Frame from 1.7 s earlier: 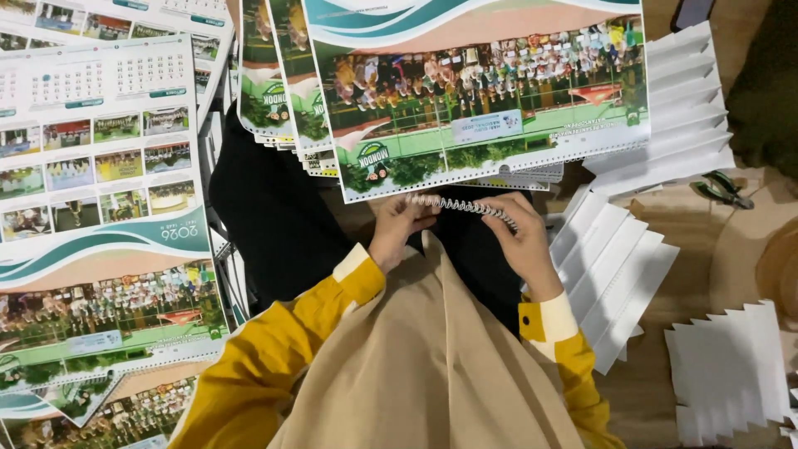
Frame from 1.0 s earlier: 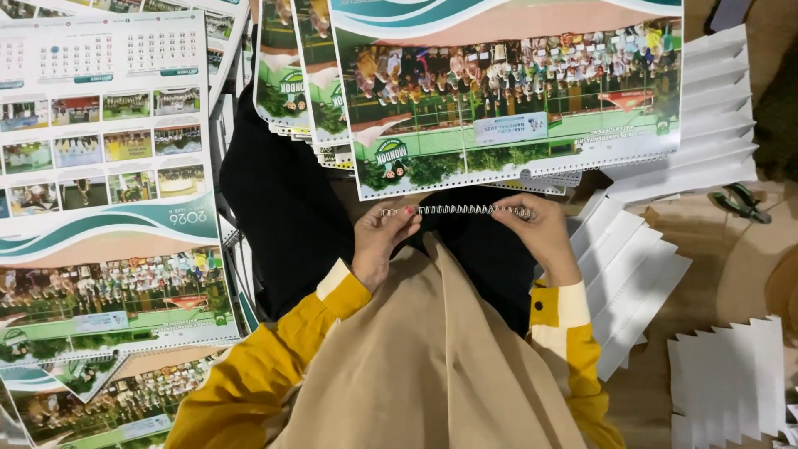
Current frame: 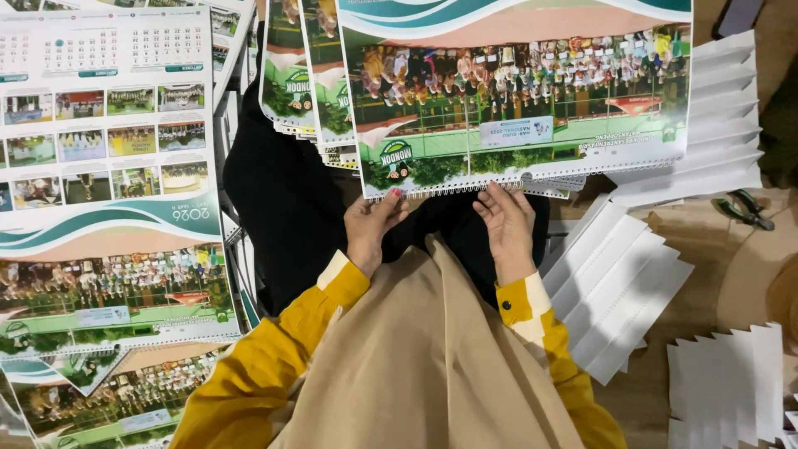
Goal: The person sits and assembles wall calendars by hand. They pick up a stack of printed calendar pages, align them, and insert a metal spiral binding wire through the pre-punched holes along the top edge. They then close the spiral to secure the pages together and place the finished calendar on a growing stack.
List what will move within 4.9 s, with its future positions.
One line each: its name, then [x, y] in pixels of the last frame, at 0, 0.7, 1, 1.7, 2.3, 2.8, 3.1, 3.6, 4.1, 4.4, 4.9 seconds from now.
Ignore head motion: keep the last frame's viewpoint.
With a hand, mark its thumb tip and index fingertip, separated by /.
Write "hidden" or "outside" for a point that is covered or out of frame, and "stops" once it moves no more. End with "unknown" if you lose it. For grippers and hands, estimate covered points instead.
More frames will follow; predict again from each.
white spiral binding wire: [439, 192] [442, 191] [441, 190] [438, 191] [437, 192] [435, 198] [438, 195] [439, 192] [440, 195] [440, 196] [402, 206]
2026 wall calendar page set: [515, 85] [516, 83] [515, 84] [514, 85] [513, 86] [515, 86] [516, 85] [519, 84] [520, 87] [519, 87] [494, 94]
left hand: [396, 193]/[392, 197] [401, 192]/[392, 191] [400, 190]/[390, 189] [399, 190]/[387, 188] [399, 192]/[387, 190] [400, 201]/[386, 196] [391, 199]/[389, 203] [394, 193]/[387, 190] [399, 192]/[386, 192] [404, 189]/[392, 195] [407, 196]/[393, 215]

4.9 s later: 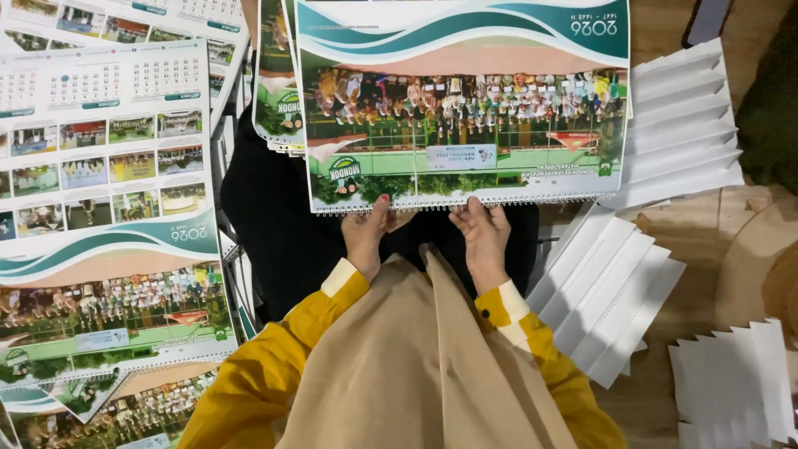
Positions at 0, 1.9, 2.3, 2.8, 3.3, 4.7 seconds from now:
2026 wall calendar page set: [464, 100] [156, 135] [94, 169] [143, 128] stops
2026 wall calendar page set: hidden [443, 28] [433, 36] [462, 64] [463, 83] [464, 81]
left hand: [390, 200]/[379, 219] [108, 285]/[125, 282] [115, 306]/[112, 324] [311, 183]/[276, 153] [479, 192]/[489, 157] [510, 188]/[519, 165]
right hand: [472, 199]/[476, 205] [632, 119]/[625, 120] [615, 108]/[624, 112] [625, 176]/[634, 177] [527, 196]/[537, 194] [520, 191]/[526, 186]

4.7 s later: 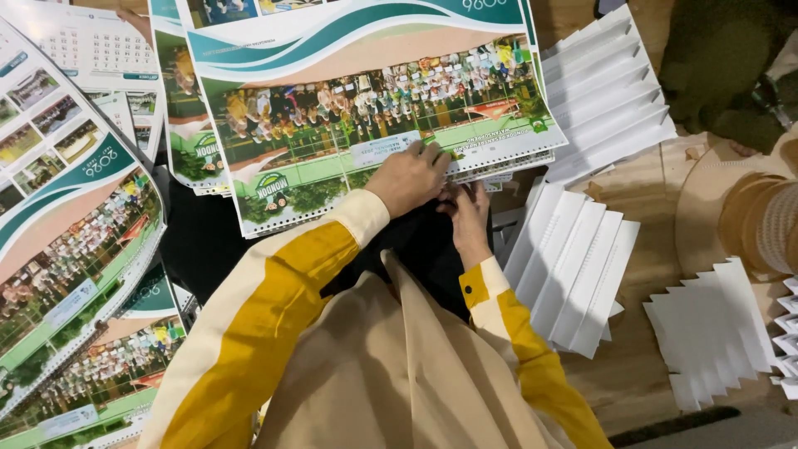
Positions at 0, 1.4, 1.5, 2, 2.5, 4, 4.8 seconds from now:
2026 wall calendar page set: [368, 87] [371, 105] [368, 101] [358, 90] [366, 86] [369, 81] [356, 79]
left hand: [439, 181]/[442, 158] [441, 214]/[448, 193] [440, 207]/[443, 193] [421, 137]/[454, 113] [433, 176]/[448, 161] [446, 173]/[446, 161] [443, 184]/[449, 159]
right hand: [449, 182]/[455, 177] [474, 202]/[466, 199] [475, 202]/[468, 200] [504, 194]/[500, 186] [501, 172]/[516, 173] [505, 163]/[526, 171] [473, 169]/[479, 154]

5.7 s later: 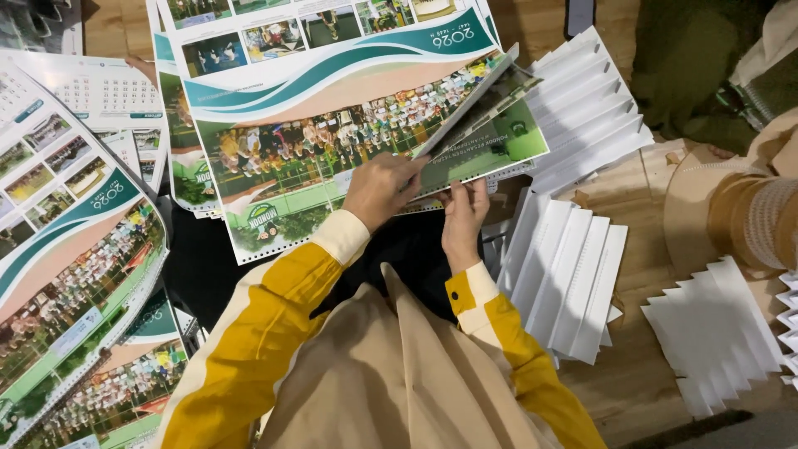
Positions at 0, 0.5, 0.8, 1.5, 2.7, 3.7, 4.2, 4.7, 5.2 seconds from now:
2026 wall calendar page set: [343, 102] [351, 102] [348, 123] [352, 133] [318, 38] [336, 93] [340, 96] stops
left hand: [419, 179]/[424, 168] [408, 250]/[407, 254] [244, 296]/[280, 276] [244, 263]/[236, 293] [117, 22]/outside [215, 138]/[187, 137] [447, 207]/[455, 158] [445, 203]/[449, 161] [444, 200]/[446, 159]
right hand: [453, 183]/[465, 165] [460, 188]/[465, 179] [483, 243]/[481, 234] [507, 185]/[524, 177] outside [479, 129]/[483, 120] [526, 125]/[510, 116] [528, 154]/[497, 144] [518, 167]/[509, 141]

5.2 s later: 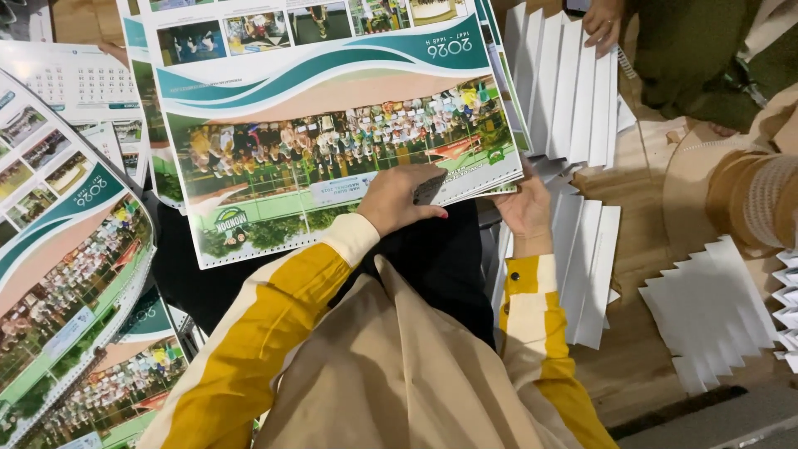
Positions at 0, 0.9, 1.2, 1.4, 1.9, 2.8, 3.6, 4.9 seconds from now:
2026 wall calendar page set: [334, 106] [273, 86] [331, 128] [338, 141] [348, 126] [371, 70] [336, 112] [335, 129]
left hand: [444, 213]/[445, 170] [303, 61]/[324, 81] [442, 244]/[450, 228] [460, 300]/[455, 252] [221, 284]/[229, 285] [115, 97]/[29, 46] [201, 122]/[173, 138] [236, 268]/[194, 234]
right hand: [519, 175]/[509, 148] [482, 173]/[482, 154] [527, 164]/[505, 170] [510, 180]/[499, 174] [489, 168]/[499, 148] [556, 115]/[594, 78] [479, 97]/[490, 72] [492, 210]/[509, 166]

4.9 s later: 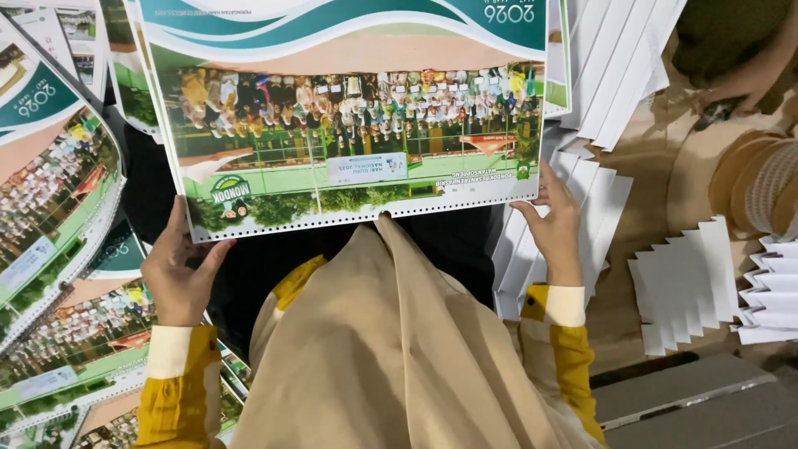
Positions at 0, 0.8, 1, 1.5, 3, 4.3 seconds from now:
left hand: [227, 240]/[177, 199] [236, 223]/[171, 181] [237, 230]/[176, 189] [264, 241]/[160, 234] [428, 205]/[432, 203] [386, 202]/[393, 207]
right hand: [513, 203]/[543, 160] [518, 184]/[557, 145] [516, 191]/[557, 153] [529, 195]/[550, 182] [518, 187]/[518, 194] [528, 187]/[538, 174]

